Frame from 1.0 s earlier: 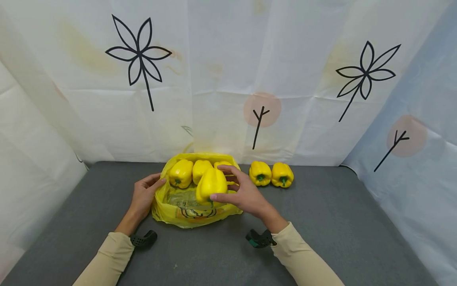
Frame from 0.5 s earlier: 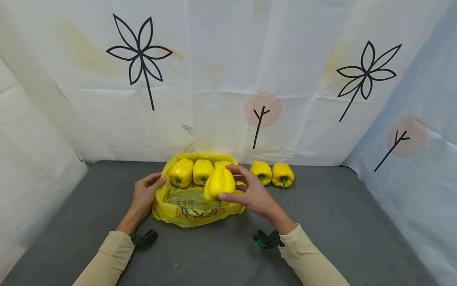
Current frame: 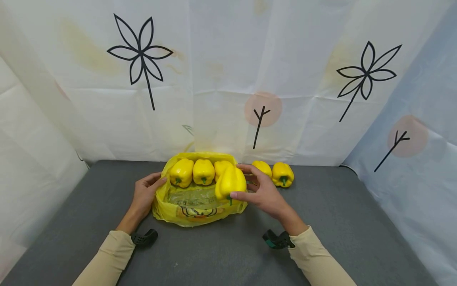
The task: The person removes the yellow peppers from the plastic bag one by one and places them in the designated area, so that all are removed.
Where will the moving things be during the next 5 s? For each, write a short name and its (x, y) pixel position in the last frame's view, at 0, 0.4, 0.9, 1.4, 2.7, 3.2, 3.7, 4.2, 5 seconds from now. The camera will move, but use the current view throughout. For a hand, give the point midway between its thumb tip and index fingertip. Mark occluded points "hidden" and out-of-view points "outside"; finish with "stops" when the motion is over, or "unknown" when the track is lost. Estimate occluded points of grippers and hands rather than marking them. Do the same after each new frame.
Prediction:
yellow bell pepper: (231, 183) (237, 182) (248, 181) (259, 178) (284, 169) (293, 167) (299, 166) (305, 165) (312, 167)
right hand: (233, 180) (240, 178) (251, 176) (262, 174) (289, 163) (298, 161) (304, 159) (311, 158) (318, 160)

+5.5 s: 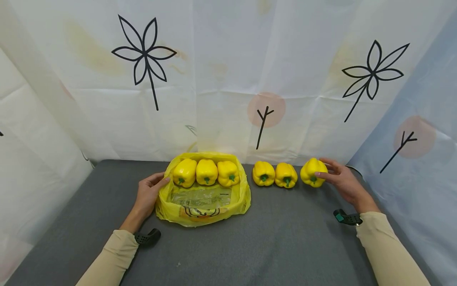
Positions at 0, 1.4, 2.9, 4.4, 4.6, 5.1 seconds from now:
right hand: (318, 165) (309, 170) (312, 169) (325, 170) stops

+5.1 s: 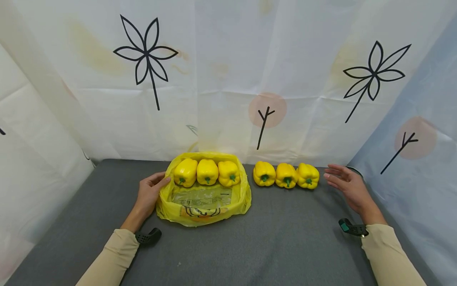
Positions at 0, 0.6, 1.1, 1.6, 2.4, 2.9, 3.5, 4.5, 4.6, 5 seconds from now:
right hand: (327, 170) (325, 167) (320, 165) (313, 163) (297, 160) (285, 157) (274, 156) (258, 153) (255, 153) (246, 155)

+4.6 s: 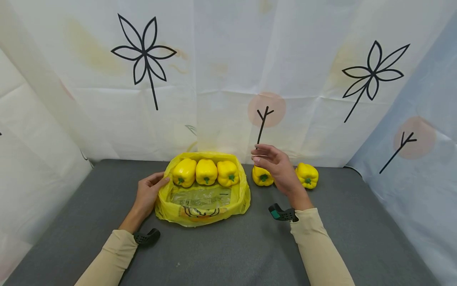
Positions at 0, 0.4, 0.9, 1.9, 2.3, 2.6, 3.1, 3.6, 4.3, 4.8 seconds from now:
right hand: (254, 153) (245, 155) (238, 157) (229, 162) (225, 163) (224, 165) (223, 167) (221, 172) (224, 168) (228, 165)

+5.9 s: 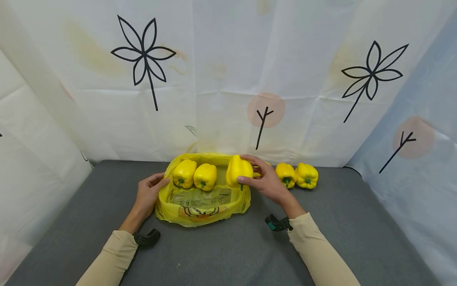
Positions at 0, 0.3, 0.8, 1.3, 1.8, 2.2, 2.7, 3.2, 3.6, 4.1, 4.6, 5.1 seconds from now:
yellow bell pepper: (239, 172) (242, 172) (248, 174) (255, 176) (260, 179) (264, 184) (268, 192) (268, 197) (267, 201) stops
right hand: (238, 168) (241, 168) (248, 170) (255, 172) (260, 175) (264, 179) (268, 186) (268, 191) (266, 195) stops

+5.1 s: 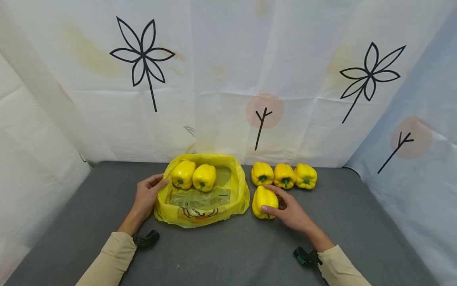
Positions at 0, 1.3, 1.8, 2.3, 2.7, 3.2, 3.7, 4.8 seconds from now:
right hand: (263, 197) (265, 195) (265, 196) (266, 195) (268, 191) (267, 182) (256, 175) (223, 167)

